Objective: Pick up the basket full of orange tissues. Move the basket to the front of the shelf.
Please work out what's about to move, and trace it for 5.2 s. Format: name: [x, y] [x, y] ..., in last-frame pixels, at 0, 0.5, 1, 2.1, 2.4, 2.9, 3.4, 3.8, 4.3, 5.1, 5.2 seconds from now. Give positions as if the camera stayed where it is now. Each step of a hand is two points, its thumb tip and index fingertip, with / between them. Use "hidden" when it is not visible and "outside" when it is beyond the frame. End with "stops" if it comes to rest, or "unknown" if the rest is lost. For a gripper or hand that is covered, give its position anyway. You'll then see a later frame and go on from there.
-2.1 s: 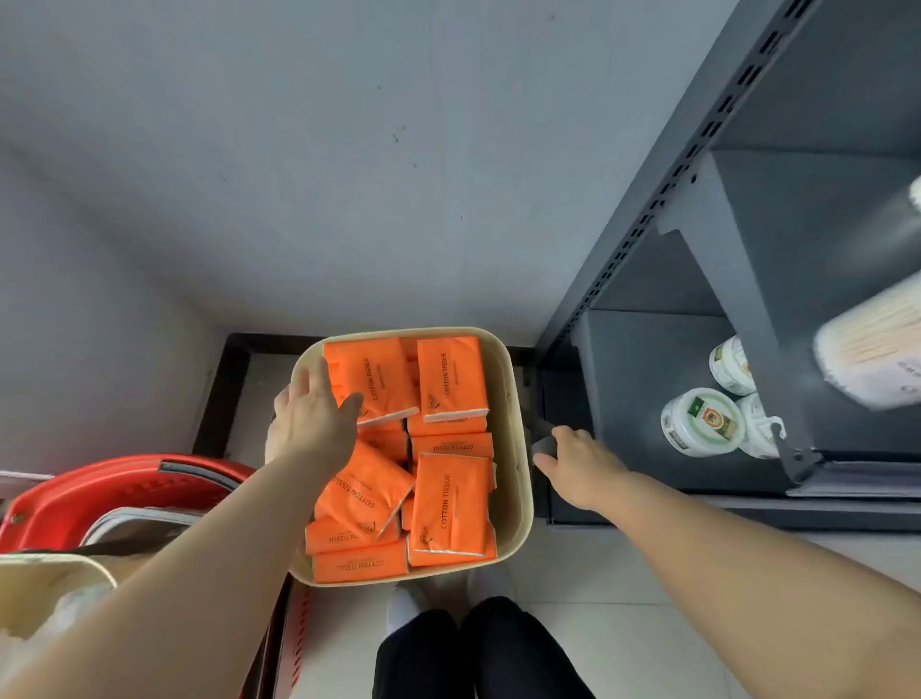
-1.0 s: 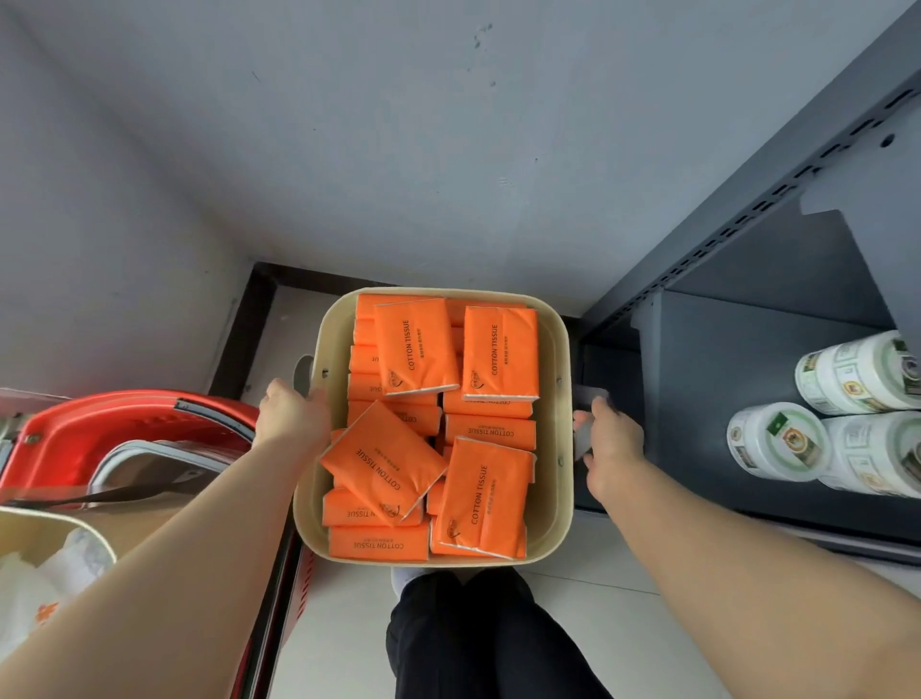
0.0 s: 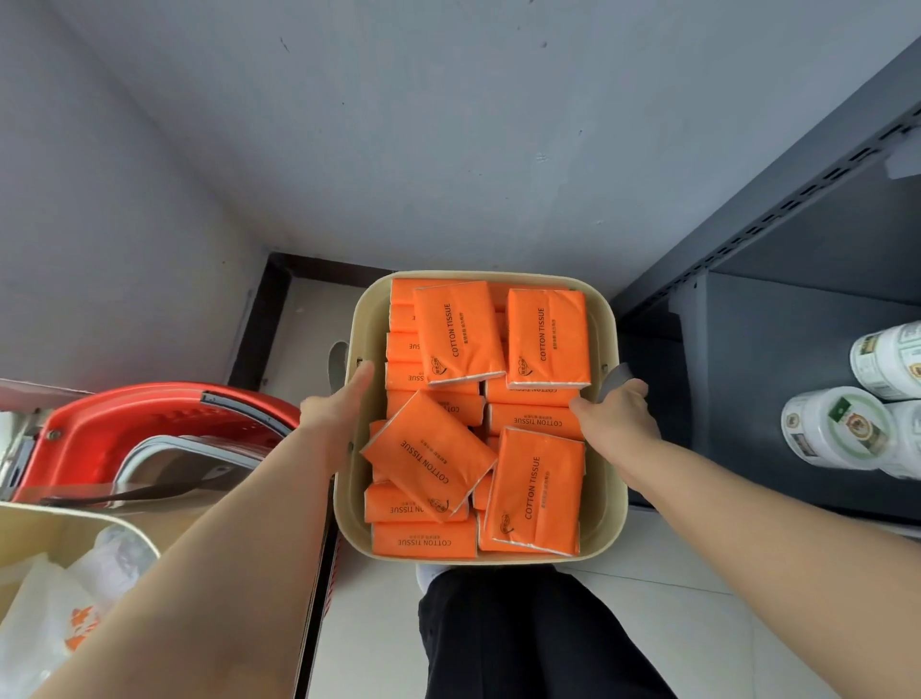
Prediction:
beige plastic basket: [481, 418] [486, 413] [511, 427] outside outside hidden hidden hidden hidden hidden hidden
orange tissue pack: [459, 331] [459, 326] [485, 328] hidden hidden hidden hidden hidden hidden hidden hidden
orange tissue pack: [548, 337] [549, 333] [585, 335] outside hidden hidden hidden hidden hidden hidden hidden
orange tissue pack: [429, 454] [431, 451] [455, 476] hidden hidden hidden hidden hidden hidden hidden hidden
orange tissue pack: [535, 490] [537, 491] [563, 512] outside outside hidden hidden hidden hidden hidden hidden
left hand: [373, 363]/[343, 403] [377, 386]/[356, 379] [395, 388]/[368, 399] outside outside unknown
right hand: [575, 392]/[612, 398] [610, 399]/[635, 391] [623, 411]/[651, 386] outside unknown

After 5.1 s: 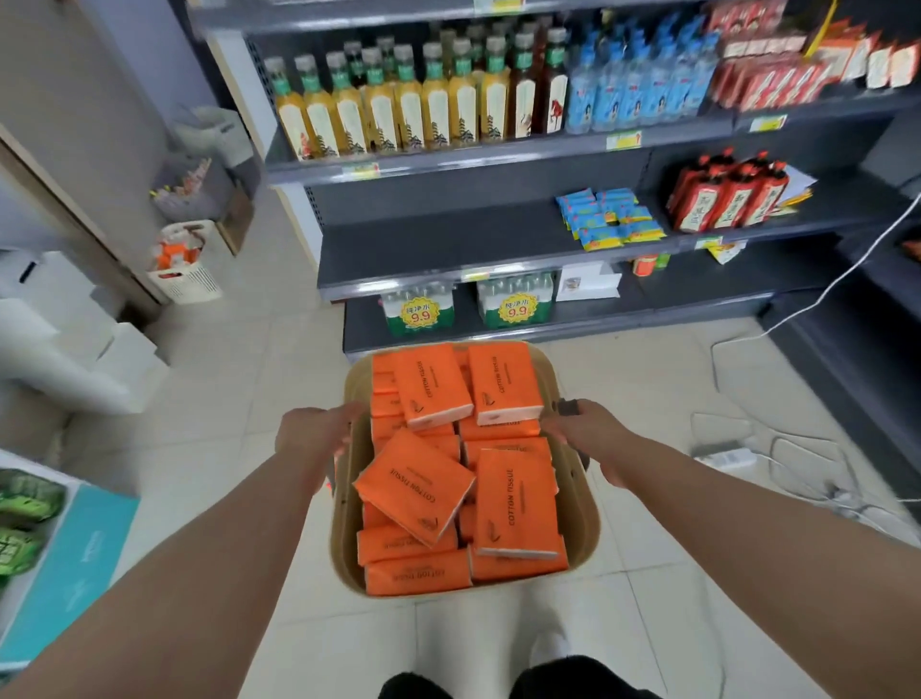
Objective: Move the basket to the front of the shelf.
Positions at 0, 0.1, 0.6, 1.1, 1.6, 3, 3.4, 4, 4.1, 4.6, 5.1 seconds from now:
beige plastic basket: [463, 470] [461, 427] [450, 325] [542, 288] [521, 286] [546, 286] [543, 308] [541, 347] [543, 350] [538, 357] [530, 357]
orange tissue pack: [432, 385] [427, 347] [434, 254] [513, 228] [493, 226] [526, 233] [524, 260] [525, 309] [527, 314] [524, 321] [516, 321]
orange tissue pack: [505, 382] [496, 344] [489, 263] [559, 225] [539, 226] [561, 236] [557, 262] [552, 309] [553, 314] [551, 321] [542, 322]
orange tissue pack: [414, 486] [413, 440] [412, 316] [515, 287] [492, 281] [527, 276] [525, 301] [524, 343] [525, 348] [522, 356] [512, 354]
orange tissue pack: [517, 502] [508, 451] [482, 338] [586, 286] [558, 283] [579, 280] [572, 305] [563, 348] [564, 352] [561, 361] [550, 362]
left hand: [363, 413]/[344, 430] [366, 375]/[347, 391] [391, 261]/[374, 276] [470, 243]/[459, 255] [453, 237]/[446, 250] [494, 254]/[492, 257] [498, 281]/[496, 283] [506, 322]/[503, 328] [508, 324]/[505, 329] [504, 332]/[501, 336] [493, 331]/[493, 337]
right hand: [528, 421]/[542, 423] [519, 381]/[531, 384] [505, 287]/[516, 299] [580, 238]/[586, 242] [562, 236]/[570, 242] [579, 243]/[583, 244] [570, 266]/[571, 271] [564, 318]/[569, 320] [565, 322]/[568, 325] stops

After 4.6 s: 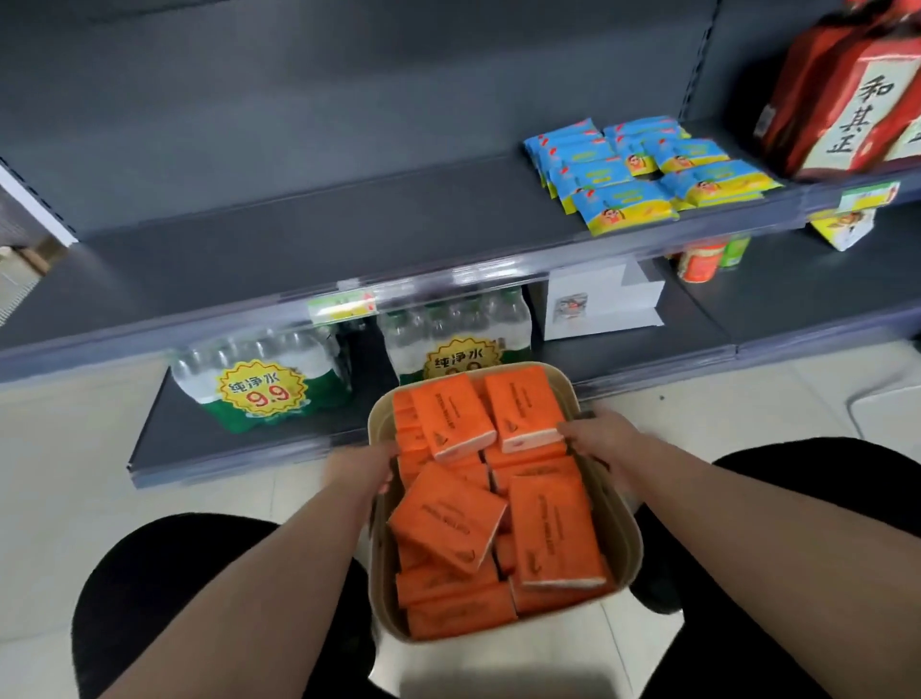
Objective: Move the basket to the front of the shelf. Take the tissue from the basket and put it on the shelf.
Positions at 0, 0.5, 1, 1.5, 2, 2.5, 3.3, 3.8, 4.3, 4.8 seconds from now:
beige plastic basket: [499, 503] [483, 493] [502, 490] [503, 492] [505, 483] stops
orange tissue pack: [453, 417] [440, 413] [456, 412] [456, 414] [445, 411] [446, 417] [467, 353] [460, 412] [444, 435] [419, 270]
orange tissue pack: [525, 408] [505, 406] [522, 407] [521, 407] [508, 394] [524, 389] [557, 313] [538, 369] [526, 386] [538, 239]
orange tissue pack: [448, 519] [428, 506] [450, 508] stops
orange tissue pack: [555, 529] [527, 520] [547, 523] [548, 515] stops
left hand: [403, 448]/[393, 464] [383, 441]/[382, 458] [396, 446]/[399, 457] [407, 414]/[395, 403] [438, 395]/[413, 391] [474, 425]/[425, 425] [472, 354]/[440, 340] [451, 396]/[421, 378] [431, 405]/[450, 379] [419, 259]/[383, 248]
right hand: [556, 434]/[561, 428] [553, 419]/[564, 421] [571, 427]/[584, 424] [562, 411]/[585, 384] [504, 404]/[525, 370] [531, 403]/[540, 360] [573, 316]/[584, 287] [546, 365]/[552, 340] [533, 383]/[538, 353] [554, 241]/[556, 206]

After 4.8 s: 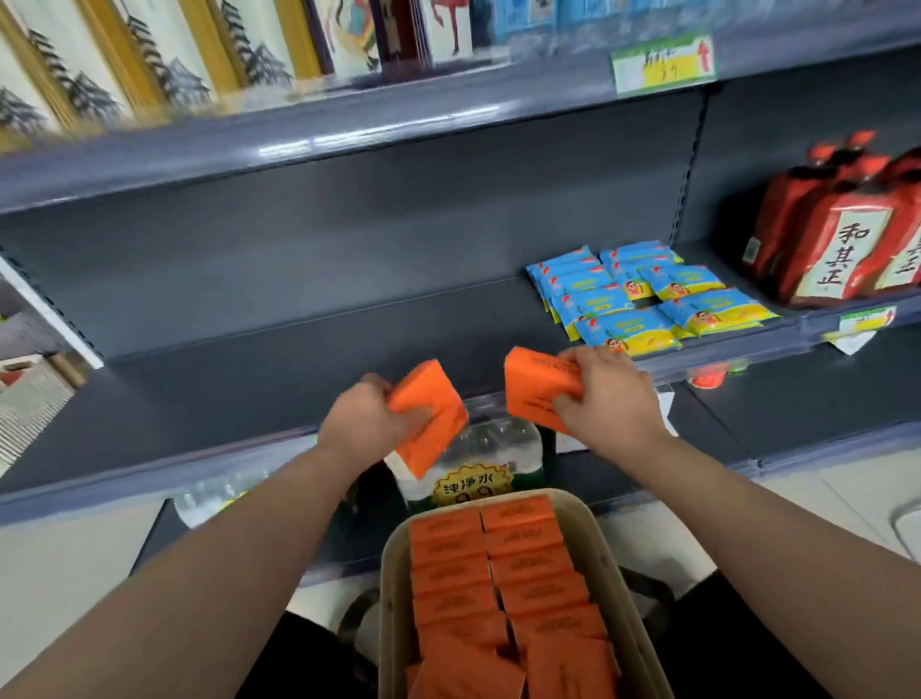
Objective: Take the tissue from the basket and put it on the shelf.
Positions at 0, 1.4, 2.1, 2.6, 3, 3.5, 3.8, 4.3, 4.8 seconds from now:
orange tissue pack: [427, 418] [483, 270] [473, 253] stops
orange tissue pack: [544, 389] [496, 308] [480, 291] [480, 289] [481, 270] stops
orange tissue pack: [468, 673] [468, 673] [468, 673] [468, 673] [468, 673] [468, 673] outside stops
orange tissue pack: [570, 672] [570, 672] [570, 672] [570, 672] [570, 672] outside [531, 651] [520, 614] [517, 590]
left hand: [427, 408]/[392, 394] [464, 243]/[462, 224] [447, 248]/[450, 238] [447, 252]/[449, 243] [452, 372]/[453, 350] [482, 594]/[481, 568] [470, 581]/[469, 553] [480, 650]/[469, 586] [436, 670]/[433, 649]
right hand: [560, 393]/[560, 356] [520, 277]/[497, 255] [496, 274]/[482, 242] [503, 271]/[492, 239] [514, 390]/[498, 362] [547, 676]/[584, 611] [523, 621]/[540, 562] [538, 618]/[544, 577] [530, 598]/[525, 551]

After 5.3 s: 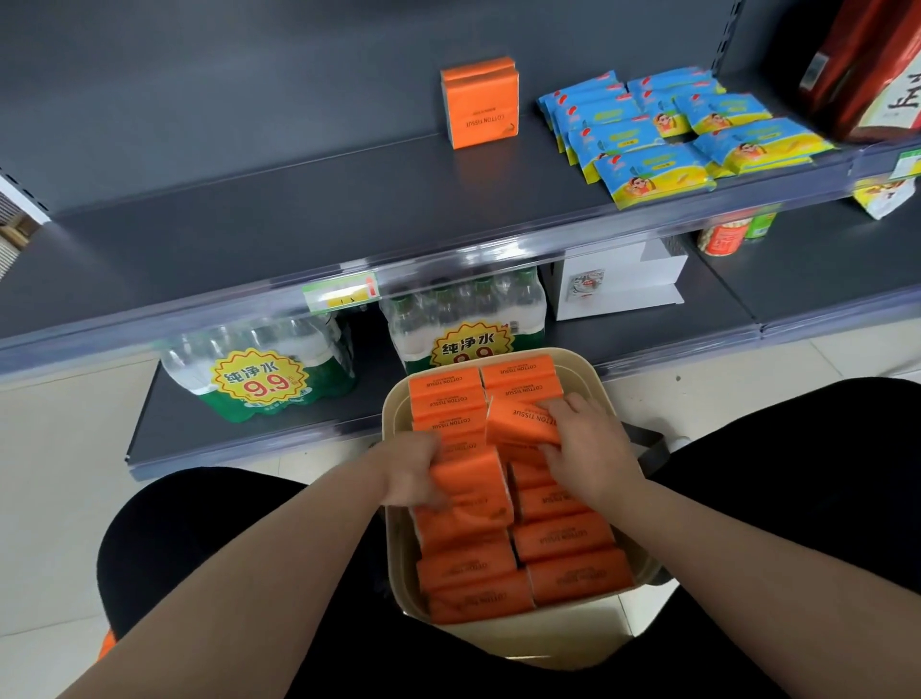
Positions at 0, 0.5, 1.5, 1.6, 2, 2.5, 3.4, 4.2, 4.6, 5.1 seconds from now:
orange tissue pack: [463, 496] [459, 386] [493, 115] [496, 110] [488, 91] stops
orange tissue pack: [524, 428] [548, 353] [523, 165] [518, 166] [497, 156] [495, 149] [501, 125] stops
orange tissue pack: hidden [557, 465] hidden hidden hidden hidden [546, 464] [539, 422] [546, 411] [548, 419]
left hand: [452, 504]/[452, 459] [449, 387]/[442, 348] [474, 121]/[472, 83] [480, 116]/[475, 75] [442, 67]/[437, 55] [433, 79]/[436, 71] [478, 455]/[476, 433] [462, 461]/[463, 454] [462, 461]/[464, 452] [458, 453]/[461, 452]
right hand: [541, 436]/[535, 395] [570, 358]/[573, 323] [557, 129]/[531, 95] [547, 129]/[527, 95] [520, 117]/[505, 85] [519, 119]/[504, 67] [566, 447]/[552, 431] [550, 425]/[546, 398] [562, 417]/[544, 378] [563, 422]/[542, 382]

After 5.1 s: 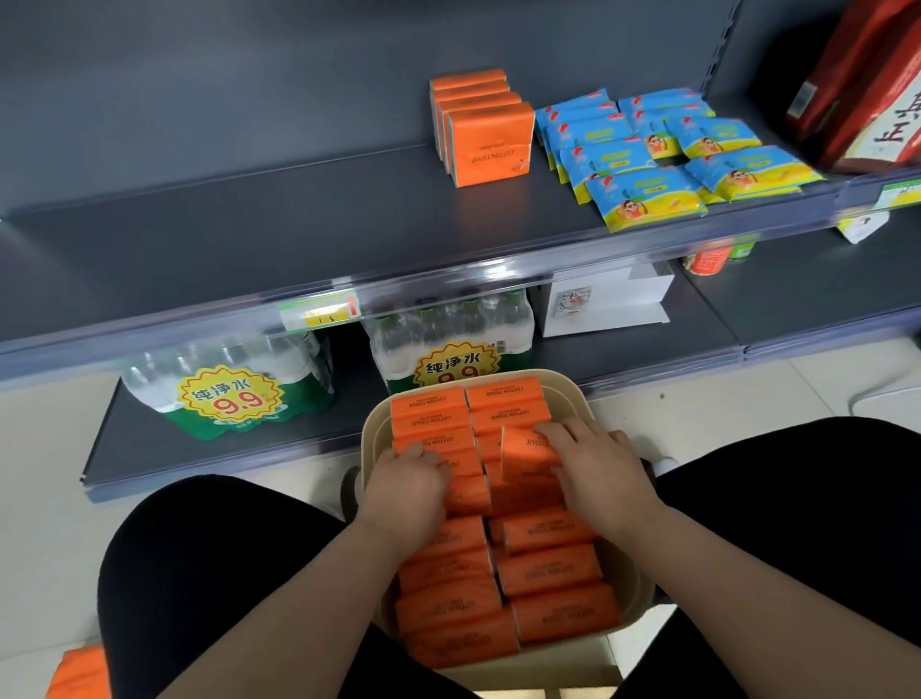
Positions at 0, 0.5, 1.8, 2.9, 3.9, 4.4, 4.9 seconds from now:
orange tissue pack: [455, 496] [457, 465] [510, 141] [496, 127] stops
orange tissue pack: [537, 453] [539, 419] [543, 186] [502, 167] [508, 173] stops
orange tissue pack: hidden hidden hidden [445, 454] [442, 482] [445, 485] [450, 438]
orange tissue pack: [548, 529] [548, 529] [548, 529] [548, 529] [527, 498] [531, 480] [545, 414]
left hand: [442, 485]/[445, 482] [444, 478]/[448, 439] [499, 146]/[491, 105] [429, 152]/[433, 112] [427, 476]/[436, 459] [432, 513]/[433, 510] [444, 440]/[440, 410]
right hand: [552, 454]/[531, 411] [559, 430]/[549, 383] [576, 171]/[553, 127] [520, 191]/[508, 126] [533, 485]/[521, 464] [530, 489]/[523, 453] [555, 422]/[542, 380]

